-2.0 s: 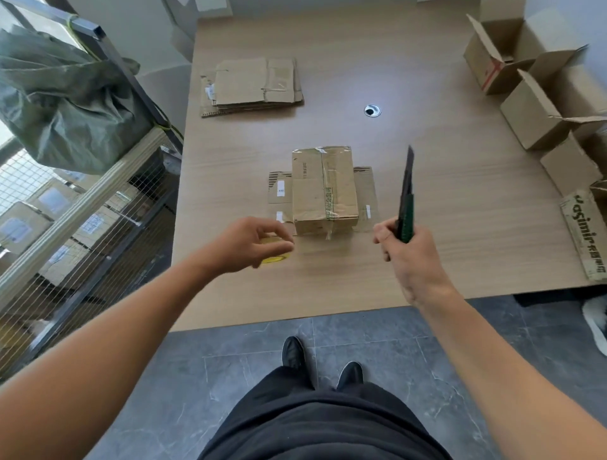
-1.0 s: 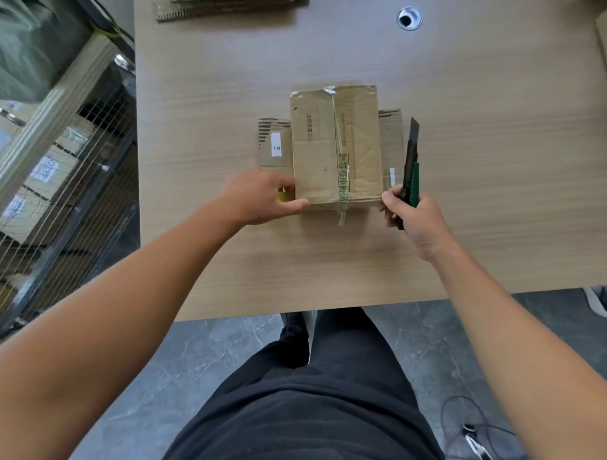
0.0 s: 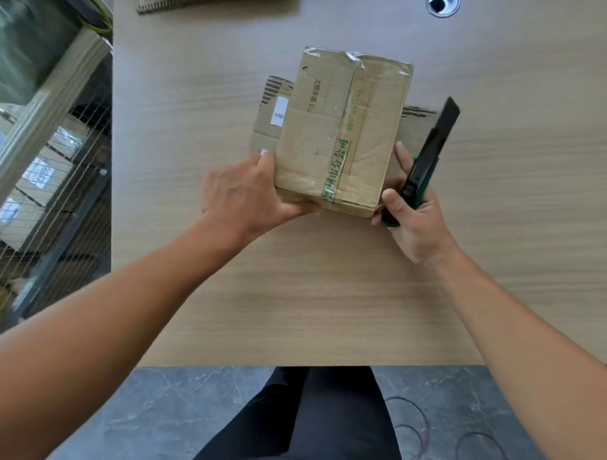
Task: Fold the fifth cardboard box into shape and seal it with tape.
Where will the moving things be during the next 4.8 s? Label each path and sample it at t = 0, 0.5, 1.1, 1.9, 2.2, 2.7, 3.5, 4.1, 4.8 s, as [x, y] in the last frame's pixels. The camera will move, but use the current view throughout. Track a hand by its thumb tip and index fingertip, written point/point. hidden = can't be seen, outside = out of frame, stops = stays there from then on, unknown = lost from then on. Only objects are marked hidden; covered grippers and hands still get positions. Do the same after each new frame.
cardboard box with green print: [343, 131] [343, 126] [360, 144] [357, 161] [353, 161] [359, 157] [344, 155] [344, 155] [359, 140]
yellow tape roll: hidden hidden hidden [255, 234] [266, 218] [233, 228] [187, 241] [163, 257] [167, 262]
green utility knife: [422, 161] [413, 168] [394, 180] [300, 290] [285, 293] [296, 286] [267, 299] [213, 285] [253, 266]
left hand: [323, 209]/[271, 175] [328, 200]/[271, 172] [342, 221]/[298, 204] [274, 225]/[266, 217] [274, 234]/[266, 214] [282, 217]/[278, 216] [193, 278]/[205, 256] [195, 275]/[180, 239] [346, 179]/[318, 143]
right hand: [376, 192]/[392, 148] [379, 183]/[389, 157] [378, 193]/[385, 205] [309, 264]/[312, 287] [292, 263]/[303, 285] [300, 270]/[331, 277] [296, 290]/[315, 290] [249, 285]/[268, 252] [392, 194]/[415, 146]

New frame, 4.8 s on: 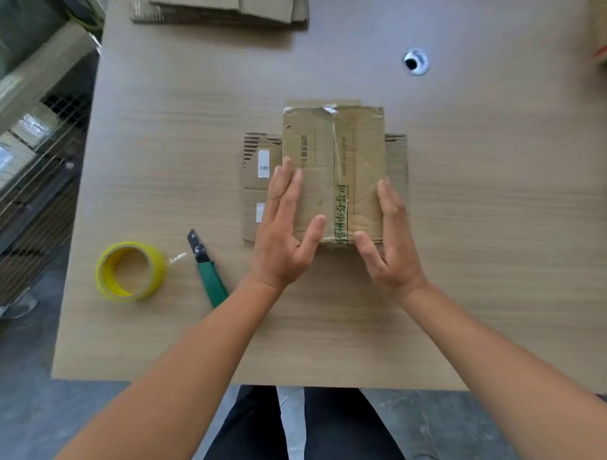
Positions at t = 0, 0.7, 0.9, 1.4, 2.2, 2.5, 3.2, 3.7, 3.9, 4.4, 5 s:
cardboard box with green print: [333, 175] [330, 166] [332, 166] [326, 174] [329, 174] [347, 74] [359, 196] [349, 190] [348, 196] [376, 183] [539, 15]
left hand: [318, 209]/[295, 172] [334, 231]/[328, 194] [332, 233]/[330, 194] [307, 104]/[306, 112] [271, 95]/[274, 126] [259, 31]/[287, 65] [282, 222]/[236, 181] [352, 262]/[292, 177] [352, 258]/[297, 178] [332, 208]/[317, 199] [522, 19]/[508, 16]
right hand: [358, 226]/[382, 185] [369, 230]/[356, 189] [372, 228]/[356, 191] [332, 120]/[333, 106] [374, 104]/[369, 121] [444, 16]/[407, 71] [449, 209]/[484, 178] [358, 147]/[361, 100] [349, 146]/[354, 116] [466, 248]/[486, 201] outside

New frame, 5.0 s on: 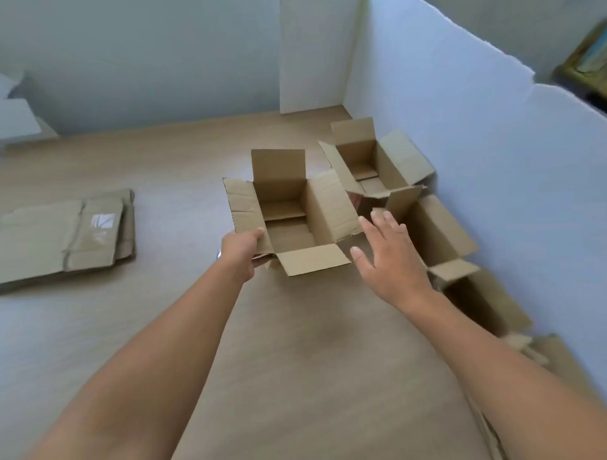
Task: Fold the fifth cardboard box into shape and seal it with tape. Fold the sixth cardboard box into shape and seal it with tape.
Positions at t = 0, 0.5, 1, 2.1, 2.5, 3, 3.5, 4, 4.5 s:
cardboard box with green print: [289, 213] [307, 183] [318, 185] stops
small plain cardboard box: [59, 237] [59, 237] [59, 237] [59, 237] [48, 241] [49, 279] [135, 443] outside outside
left hand: [263, 232]/[256, 231] [286, 190]/[276, 192] [174, 399]/[159, 368] outside [21, 254]/[3, 243] [6, 286]/outside outside/[64, 426] outside outside
right hand: [355, 246]/[364, 216] [360, 205]/[362, 182] [208, 398]/[214, 352] outside/[29, 275] [67, 248]/[92, 227] [63, 258]/[110, 245] outside/[171, 379] outside/[230, 425] outside/[216, 417]

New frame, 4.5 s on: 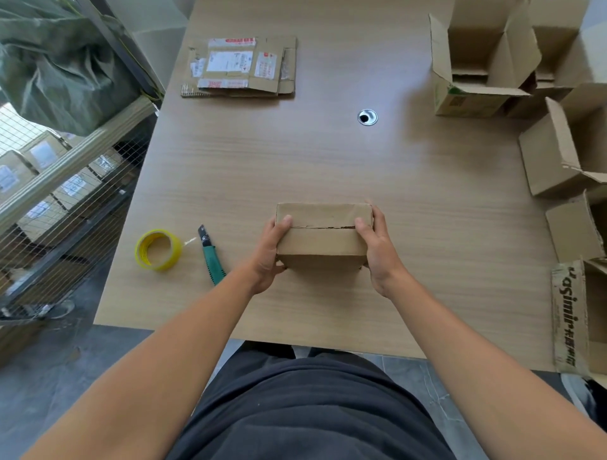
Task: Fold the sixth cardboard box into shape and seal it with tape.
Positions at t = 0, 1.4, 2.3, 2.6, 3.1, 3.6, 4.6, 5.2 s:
small plain cardboard box: [322, 233] [275, 253] [277, 249] [288, 250] [289, 249] [291, 248] [290, 246] [271, 250]
yellow tape roll: [158, 249] [206, 221] [250, 227] [251, 227] [251, 227] [254, 226] [252, 226] [239, 228]
left hand: [295, 220]/[295, 219] [226, 240]/[220, 235] [264, 248]/[253, 245] [265, 244]/[250, 245] [264, 243]/[250, 246] [265, 243]/[249, 248] [265, 241]/[253, 244] [251, 226]/[240, 221]
right hand: [353, 220]/[359, 201] [268, 254]/[282, 219] [278, 237]/[281, 239] [366, 242]/[365, 244] [348, 244]/[357, 248] [326, 243]/[333, 255] [327, 249]/[318, 250] [294, 235]/[312, 213]

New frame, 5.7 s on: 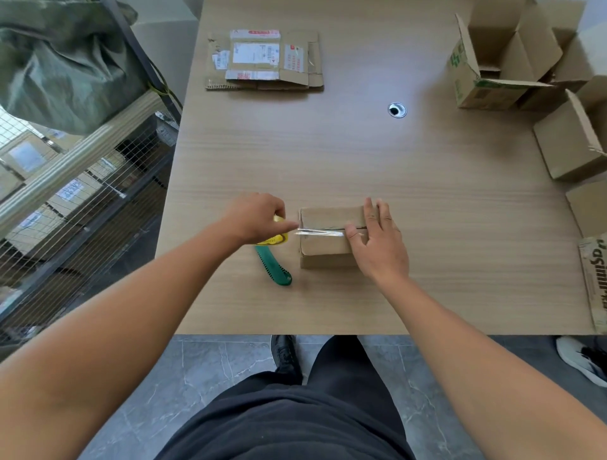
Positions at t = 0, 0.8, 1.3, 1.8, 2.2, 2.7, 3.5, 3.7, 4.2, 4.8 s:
small plain cardboard box: [332, 235] [367, 201] [369, 201] [374, 197] [360, 193] [355, 188] [353, 179] [345, 178] stops
yellow tape roll: [272, 232] [311, 197] [314, 194] [313, 204] [293, 218] [299, 212] [310, 201] [311, 205] [315, 230] [381, 243]
green utility knife: [271, 264] [271, 264] [292, 264] [340, 193] [329, 209] [321, 223] [356, 198] [354, 206] [378, 182] [436, 197]
left hand: [298, 223]/[280, 222] [326, 190]/[335, 175] [328, 188]/[338, 174] [322, 198]/[318, 184] [308, 210]/[303, 208] [304, 202]/[299, 204] [330, 214]/[310, 195] [329, 218]/[313, 201] [315, 215]/[327, 211] [394, 226]/[406, 214]
right hand: [350, 223]/[368, 199] [294, 268]/[304, 238] [299, 281]/[304, 278] [342, 205]/[348, 209] [332, 217]/[337, 229] [328, 235]/[341, 246] [337, 216]/[351, 217] [342, 217]/[359, 213] [360, 209]/[364, 213] [405, 216]/[415, 226]

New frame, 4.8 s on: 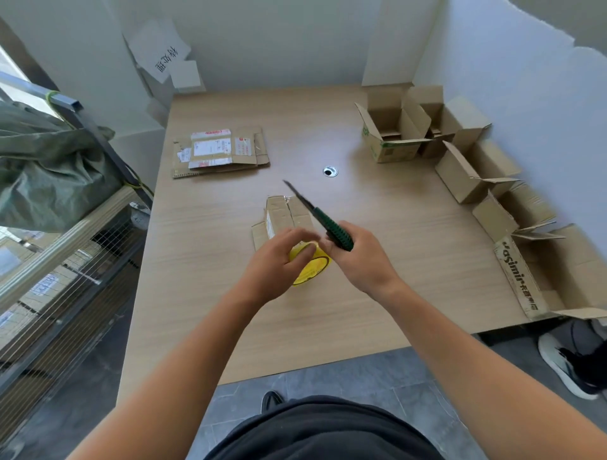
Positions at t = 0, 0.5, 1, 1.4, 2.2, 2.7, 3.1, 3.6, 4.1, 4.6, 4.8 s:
yellow tape roll: [307, 263] [347, 263] [262, 276] [264, 254] [271, 253] [273, 255] [279, 256] [257, 264] [250, 274] [239, 272] [249, 251]
green utility knife: [324, 220] [371, 211] [365, 219] [345, 224] [325, 221] [319, 231] [317, 210] [287, 264] [291, 262] [287, 265] [281, 269]
left hand: [313, 248]/[321, 239] [345, 254]/[343, 253] [281, 262]/[272, 261] [279, 248]/[271, 249] [289, 252]/[270, 251] [289, 251]/[272, 253] [295, 253]/[281, 253] [268, 263]/[263, 257] [263, 254]/[262, 255] [254, 254]/[251, 257] [259, 247]/[257, 250]
right hand: [320, 241]/[328, 246] [357, 243]/[367, 246] [348, 245]/[355, 246] [333, 247]/[338, 245] [314, 238]/[318, 236] [306, 243]/[315, 241] [316, 218]/[316, 232] [285, 265]/[294, 240] [287, 260]/[294, 238] [280, 264]/[292, 258] [281, 276]/[303, 284]

